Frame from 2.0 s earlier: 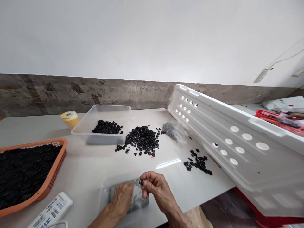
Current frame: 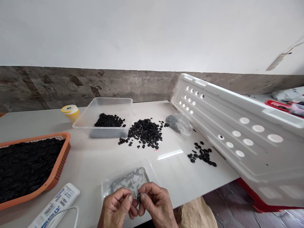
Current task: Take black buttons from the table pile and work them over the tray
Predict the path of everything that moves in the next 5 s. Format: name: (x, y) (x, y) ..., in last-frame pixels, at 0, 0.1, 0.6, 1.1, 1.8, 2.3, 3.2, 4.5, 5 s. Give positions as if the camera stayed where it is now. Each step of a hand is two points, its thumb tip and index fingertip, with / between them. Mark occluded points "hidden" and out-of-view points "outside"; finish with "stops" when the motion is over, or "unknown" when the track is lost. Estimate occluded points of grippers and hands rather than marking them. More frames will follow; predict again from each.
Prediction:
small black button: (139, 198) (139, 198) (138, 198) (138, 197) (138, 200) (138, 201) (140, 201) (153, 185) (159, 180)
left hand: (135, 192)/(136, 202) (135, 192)/(136, 202) (135, 194)/(136, 205) (136, 195)/(137, 202) (135, 197)/(136, 201) (135, 199)/(137, 203) (137, 198)/(141, 201) (141, 161)/(142, 161) (150, 147)/(148, 144)
right hand: (141, 193)/(138, 196) (141, 192)/(139, 196) (139, 193)/(138, 196) (141, 193)/(138, 194) (137, 197)/(139, 197) (138, 199)/(138, 199) (141, 196)/(139, 194) (154, 182)/(153, 190) unknown

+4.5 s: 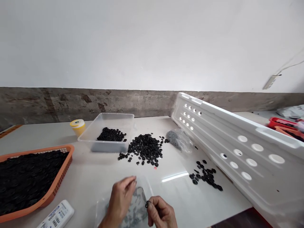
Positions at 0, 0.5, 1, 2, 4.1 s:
small black button: (147, 204) (154, 199) (161, 193) (128, 217) (128, 215)
round black button: hidden hidden (144, 158) (121, 212) (125, 217)
left hand: (137, 177)/(139, 178) (148, 163)/(147, 160) (145, 157)/(145, 156) (121, 219)/(122, 203) (125, 223)/(128, 207)

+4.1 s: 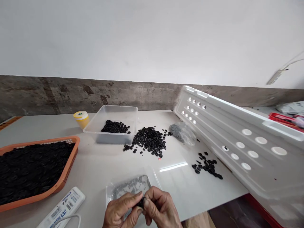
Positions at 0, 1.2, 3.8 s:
small black button: (143, 202) (144, 209) (142, 220)
round black button: (141, 203) (140, 210) (140, 221)
left hand: (141, 209)/(143, 195) (140, 217)/(142, 201) (137, 220)/(143, 210)
right hand: (144, 197)/(144, 210) (145, 210)/(146, 217) (142, 223)/(145, 227)

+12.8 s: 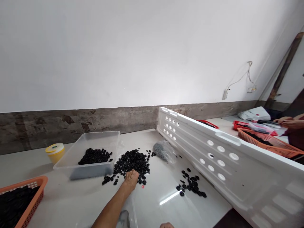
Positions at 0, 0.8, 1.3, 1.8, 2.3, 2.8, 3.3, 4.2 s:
small black button: hidden hidden (130, 210) (127, 196) (141, 190) (132, 194) (116, 216) (105, 225)
round black button: hidden (130, 172) (112, 206) (123, 204) (132, 192) (124, 200) (101, 227) outside
left hand: (139, 180)/(138, 175) (131, 168)/(132, 168) (113, 207)/(112, 197) (126, 207)/(124, 202) (135, 191)/(132, 191) (126, 202)/(126, 194) outside/(102, 221) outside/(98, 223)

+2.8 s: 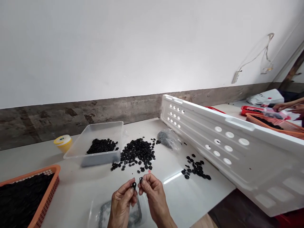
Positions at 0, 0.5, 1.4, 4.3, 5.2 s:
small black button: (141, 180) (127, 200) (117, 208) outside (52, 193)
round black button: (134, 185) (114, 210) (110, 214) outside (50, 194)
left hand: (135, 186)/(135, 179) (120, 213)/(115, 204) (115, 216)/(111, 206) outside (65, 196)/(65, 191)
right hand: (142, 177)/(142, 182) (128, 197)/(129, 203) (118, 204)/(120, 213) outside (148, 174)/(146, 179)

